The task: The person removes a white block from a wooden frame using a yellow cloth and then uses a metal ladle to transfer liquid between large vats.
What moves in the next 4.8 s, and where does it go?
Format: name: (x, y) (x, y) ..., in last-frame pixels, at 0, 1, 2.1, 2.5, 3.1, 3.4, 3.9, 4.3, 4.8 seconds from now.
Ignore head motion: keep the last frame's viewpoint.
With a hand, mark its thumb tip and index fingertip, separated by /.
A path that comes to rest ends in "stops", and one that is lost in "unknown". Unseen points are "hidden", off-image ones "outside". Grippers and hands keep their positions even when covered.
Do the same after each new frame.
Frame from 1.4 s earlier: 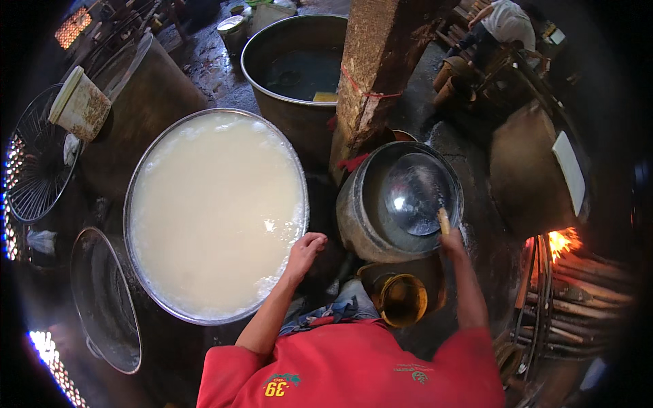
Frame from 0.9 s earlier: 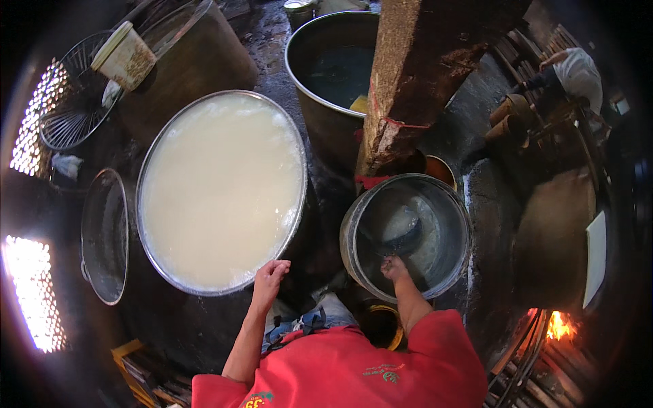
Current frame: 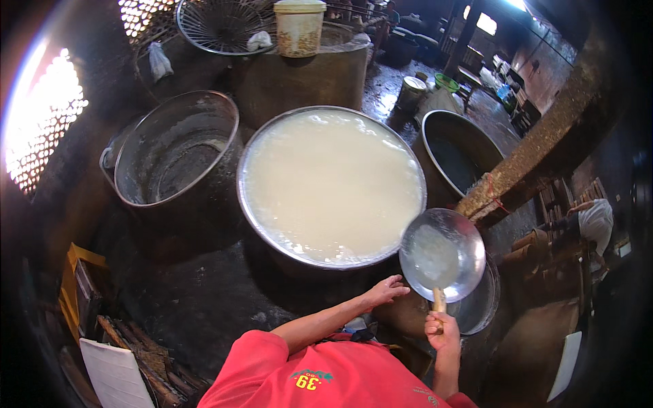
metal ladle with wooden handle: (442, 257) (243, 162) (312, 120) (310, 118) (315, 113) (318, 115) (327, 114) (332, 113) (338, 113)
left hand: (406, 288)/(402, 277) (246, 207)/(241, 188) (315, 155)/(301, 140) (313, 152)/(294, 135) (321, 148)/(299, 127) (321, 147)/(301, 127) (325, 148)/(304, 126) stops
right hand: (435, 313)/(433, 313) (325, 157)/(311, 149) (370, 125)/(358, 118) (377, 128)/(360, 121) (377, 128)/(364, 120) (382, 131)/(370, 121) (387, 133)/(374, 123) (384, 137)/(373, 131) (383, 153)/(371, 141)

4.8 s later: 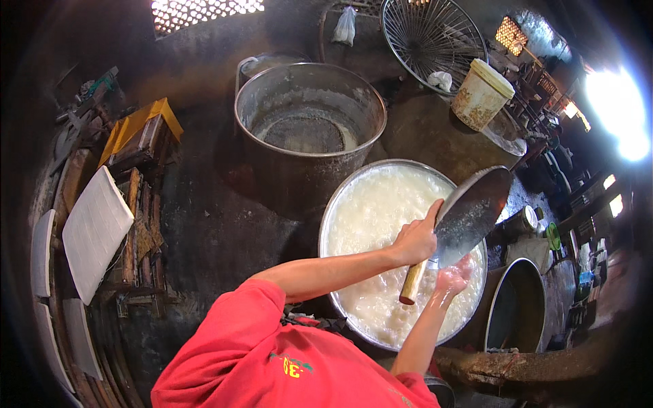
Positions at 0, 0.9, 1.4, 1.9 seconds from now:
metal ladle with wooden handle: (468, 218) (317, 180) (203, 225) (190, 232)
left hand: (432, 236)/(437, 199) (291, 210)/(293, 195) (196, 258)/(201, 254) (186, 265)/(193, 263)
right hand: (466, 268)/(467, 252) (580, 225)/(573, 200) (459, 250)/(453, 248) (507, 236)/(511, 214)

